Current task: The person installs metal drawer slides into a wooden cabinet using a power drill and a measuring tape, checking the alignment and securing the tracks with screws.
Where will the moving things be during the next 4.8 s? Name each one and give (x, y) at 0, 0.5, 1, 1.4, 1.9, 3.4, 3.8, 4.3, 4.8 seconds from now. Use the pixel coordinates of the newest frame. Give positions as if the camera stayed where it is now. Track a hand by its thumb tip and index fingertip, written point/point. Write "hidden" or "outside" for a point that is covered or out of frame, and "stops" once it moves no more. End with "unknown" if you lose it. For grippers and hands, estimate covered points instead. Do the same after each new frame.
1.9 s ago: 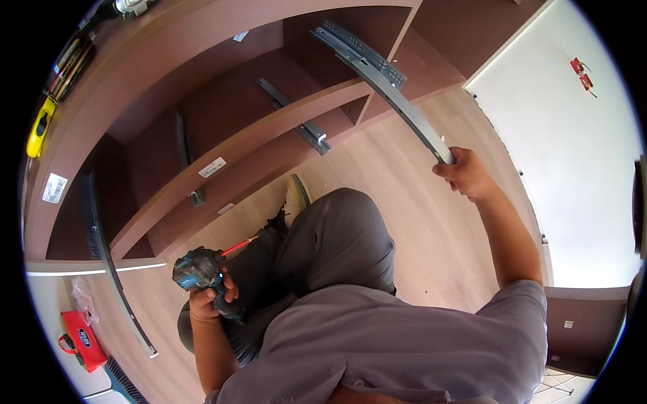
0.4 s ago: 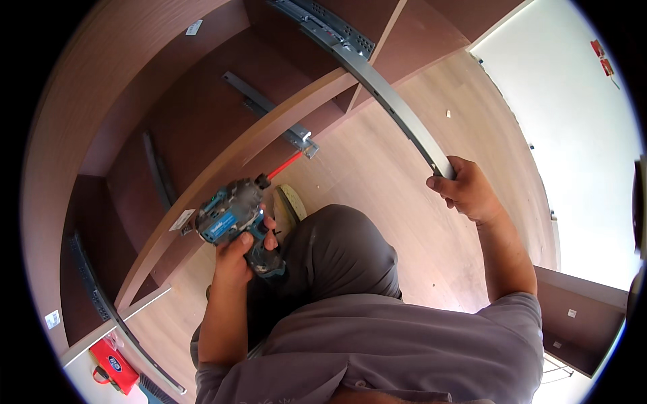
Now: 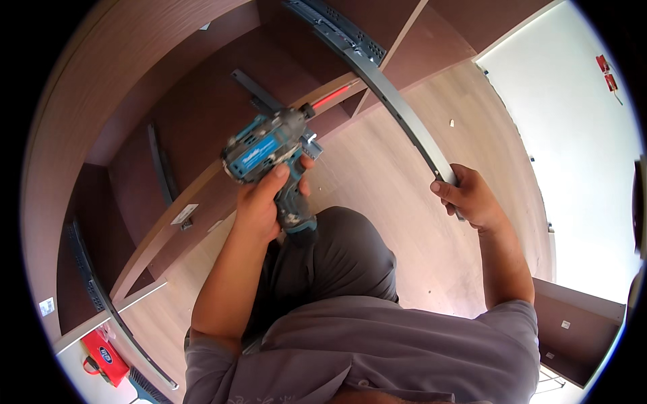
blue and black cordless drill with red bit: (269, 151) (305, 95) (309, 91) (309, 90) (308, 89) (315, 86) (256, 168) (202, 276) (242, 282)
left hand: (283, 165)/(296, 143) (323, 105)/(330, 100) (330, 100)/(336, 96) (332, 99)/(339, 95) (332, 100)/(337, 95) (343, 95)/(346, 97) (271, 182)/(286, 169) (217, 290)/(222, 267) (247, 331)/(233, 306)
right hand: (431, 186)/(445, 192) (435, 183)/(447, 192) (434, 183)/(446, 192) (435, 183)/(446, 191) (435, 183)/(445, 191) (435, 186)/(446, 193) (438, 193)/(450, 195) (396, 178)/(403, 150) (274, 294)/(249, 257)

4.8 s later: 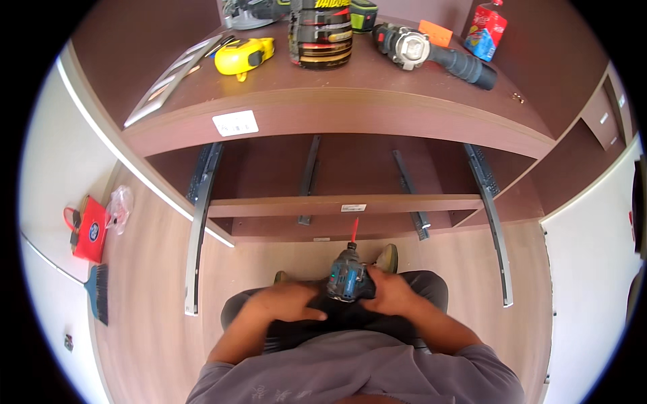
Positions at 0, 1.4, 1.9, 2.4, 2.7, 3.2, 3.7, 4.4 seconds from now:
blue and black cordless drill with red bit: (349, 279) (328, 318) stops
yellow tape measure: (243, 56) (207, 117) (351, 282) (424, 277) (460, 290) (440, 275) (418, 255) (389, 266)
left hand: (322, 317)/(317, 295) (233, 124)/(207, 80) (345, 283)/(347, 262) (262, 203)/(265, 206) (166, 155)/(172, 153) (206, 148)/(204, 144) (235, 198)/(202, 192) (347, 288)/(349, 273)
right hand: (362, 303)/(364, 267) (348, 276)/(345, 248) (343, 300)/(340, 255) (418, 285)/(424, 261) (458, 280)/(458, 273) (442, 247)/(445, 250) (407, 230)/(412, 232) (376, 241)/(381, 242)

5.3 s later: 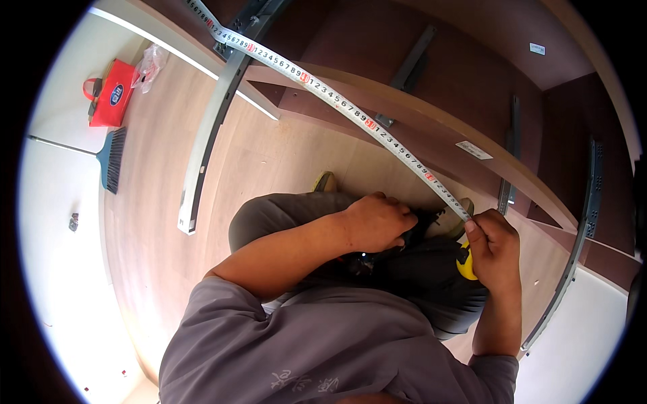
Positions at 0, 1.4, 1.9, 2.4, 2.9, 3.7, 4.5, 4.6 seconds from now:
yellow tape measure: (467, 262) (500, 285) (508, 311) (530, 307) (556, 217) (542, 186) (571, 276) (571, 282)
left hand: (395, 243)/(410, 222) (397, 242)/(407, 221) (412, 140)/(413, 132) outside outside (405, 157)/(411, 147) (417, 137)/(422, 133) (415, 127)/(422, 121)
right hand: (470, 222)/(474, 226) (513, 247)/(505, 259) (512, 281)/(504, 290) (530, 265)/(526, 267) (557, 177)/(555, 185) (538, 148)/(535, 157) (573, 244)/(567, 251) (573, 250)/(566, 257)

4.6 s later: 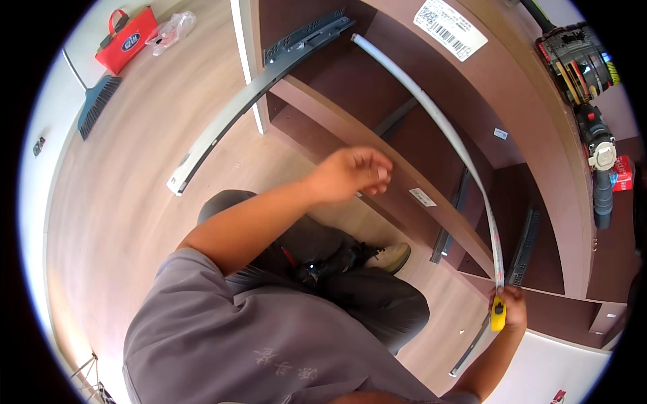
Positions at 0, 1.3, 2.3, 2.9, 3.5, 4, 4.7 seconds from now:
yellow tape measure: (498, 314) (490, 281) (455, 236) (460, 233) (453, 224) stops
left hand: (384, 166)/(388, 164) (398, 7)/(395, 14) outside (335, 11)/outside (257, 250)/(268, 241) (200, 159)/(187, 122) (195, 153)/(191, 129)
right hand: (500, 288)/(493, 294) (487, 250)/(482, 258) (467, 205)/(459, 211) (459, 196)/(456, 201) (450, 186)/(446, 195) stops

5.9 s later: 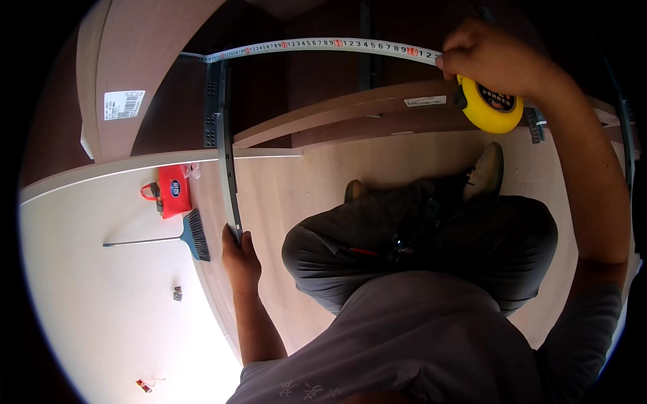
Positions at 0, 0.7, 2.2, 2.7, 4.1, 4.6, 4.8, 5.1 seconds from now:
yellow tape measure: (491, 104) (492, 105) (497, 109) (492, 113) (479, 117) (514, 148) (543, 258) (525, 294)
left hand: (245, 233)/(230, 223) (249, 235)/(228, 222) (278, 220)/(279, 205) (178, 78)/(174, 53) (173, 60)/(168, 44) (203, 95)/(196, 78) (280, 195)/(285, 167) (332, 239)/(336, 220)
right hand: (443, 63)/(456, 69) (442, 62)/(457, 71) (450, 66)/(463, 82) (448, 67)/(460, 75) (431, 65)/(447, 76) (479, 89)/(484, 96) (537, 225)/(541, 171) (512, 276)/(531, 241)

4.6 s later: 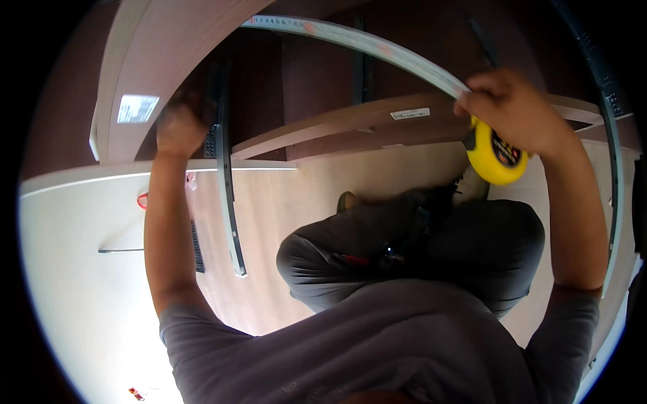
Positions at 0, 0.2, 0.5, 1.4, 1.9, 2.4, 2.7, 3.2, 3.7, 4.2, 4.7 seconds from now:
blue and black cordless drill with red bit: (391, 257) (391, 257) (391, 257) (391, 257) (389, 257) (392, 259) (380, 272) (419, 256) (376, 245) (315, 189) (235, 63)
yellow tape measure: (496, 154) (529, 255) (515, 293) (462, 283) stops
small metal screw: hidden hidden hidden hidden hidden hidden hidden hidden (311, 201) (307, 188) hidden
left hand: (204, 105)/(197, 88) (277, 202)/(283, 176) (326, 245)/(330, 227) (298, 250)/(299, 241) unknown
right hand: (461, 100)/(468, 106) (520, 222)/(524, 173) (501, 276)/(519, 242) (420, 235)/(403, 226) (417, 240)/(399, 231) (395, 236)/(391, 232) (407, 248)/(377, 225) (424, 272)/(390, 210) (434, 249)/(397, 205) (403, 200)/(378, 161) (254, 44)/(247, 57)

